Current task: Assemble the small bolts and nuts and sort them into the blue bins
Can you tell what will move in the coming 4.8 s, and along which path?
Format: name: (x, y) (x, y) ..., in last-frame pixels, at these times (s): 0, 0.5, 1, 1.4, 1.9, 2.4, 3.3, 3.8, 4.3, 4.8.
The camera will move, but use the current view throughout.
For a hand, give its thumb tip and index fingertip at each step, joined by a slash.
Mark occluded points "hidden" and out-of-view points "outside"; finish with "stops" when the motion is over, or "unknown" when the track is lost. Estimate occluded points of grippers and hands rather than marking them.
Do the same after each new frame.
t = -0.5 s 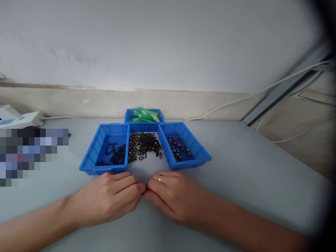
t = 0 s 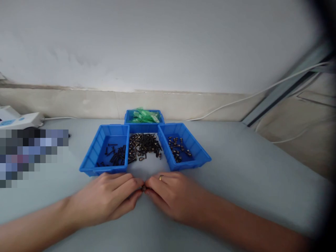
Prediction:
small bolt with nut: (144, 188) (145, 193) (143, 199) (141, 201) (140, 196) (139, 198) hidden hidden hidden hidden
left hand: (139, 192)/(144, 187) (141, 196)/(144, 193) (137, 196)/(143, 200) (136, 198)/(144, 200) (132, 195)/(136, 199) (140, 206)/(130, 206) (120, 158)/(116, 161) (136, 205)/(128, 211) (134, 202)/(128, 210) (112, 153)/(116, 152)
right hand: (147, 191)/(151, 196) (148, 193)/(150, 197) (148, 196)/(150, 197) (149, 195)/(150, 197) (149, 194)/(151, 197) (151, 191)/(149, 194) (151, 183)/(146, 174) (154, 182)/(146, 174) (167, 179)/(151, 177) (167, 179)/(150, 173)

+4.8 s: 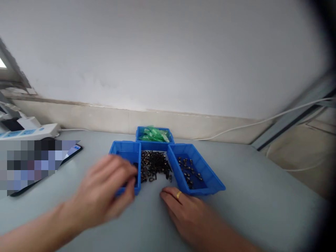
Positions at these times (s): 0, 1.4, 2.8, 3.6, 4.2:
blue bin of black bolts: (125, 160) (122, 168) stops
left hand: (130, 176)/(134, 175) (116, 147)/(117, 143) outside/(157, 250) outside outside
right hand: (179, 205)/(161, 196) (130, 170)/(124, 173) (186, 169)/(182, 171) (158, 207)/(148, 193) (155, 204)/(146, 193)

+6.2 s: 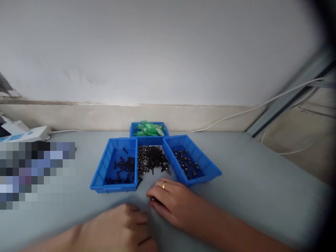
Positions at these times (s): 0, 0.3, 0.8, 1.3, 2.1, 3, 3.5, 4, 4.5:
right hand: (152, 204)/(150, 202) (153, 200)/(150, 203) (150, 207)/(153, 207) (153, 201)/(148, 202) (152, 201)/(151, 204) (153, 201)/(144, 199) (152, 201)/(151, 205) (159, 204)/(157, 213) (157, 204)/(157, 212)

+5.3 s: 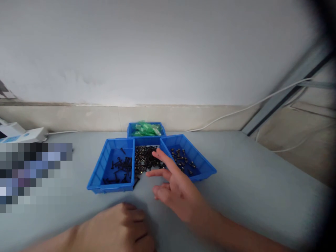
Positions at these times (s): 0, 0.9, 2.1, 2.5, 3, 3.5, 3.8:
left hand: outside (148, 251)/outside (149, 249)/outside (126, 188)/(132, 175) (124, 190)/(127, 192) (118, 190)/(129, 187) (114, 191)/(130, 185)
right hand: (155, 188)/(156, 153) (150, 202)/(143, 205) (181, 174)/(164, 163) (173, 165)/(169, 161) (170, 161)/(164, 158) (188, 201)/(173, 195) (183, 204)/(169, 204)

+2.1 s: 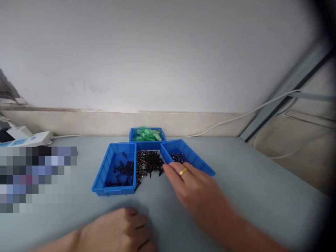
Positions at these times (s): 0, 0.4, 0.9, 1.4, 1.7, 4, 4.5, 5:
blue bin of black bolts: (118, 168) (118, 167) (117, 168) (115, 168) (115, 168) hidden (198, 183) (187, 161)
blue bin of metal nuts: (186, 160) (184, 162) (183, 164) (184, 165) (184, 165) (194, 156) (207, 162) (220, 169)
left hand: (149, 251)/outside (128, 191)/(134, 178) (126, 193)/(129, 195) (120, 193)/(130, 191) (116, 194)/(131, 188) unknown
right hand: (180, 178)/(164, 167) (173, 170)/(169, 165) (169, 165)/(164, 163) (187, 205)/(172, 199) (182, 208)/(169, 208) (197, 148)/(197, 144) unknown

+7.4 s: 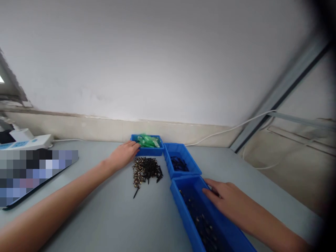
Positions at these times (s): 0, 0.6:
blue bin of metal nuts: (206, 217) (196, 192)
right hand: (202, 187)/(195, 189) (191, 167)/(186, 164)

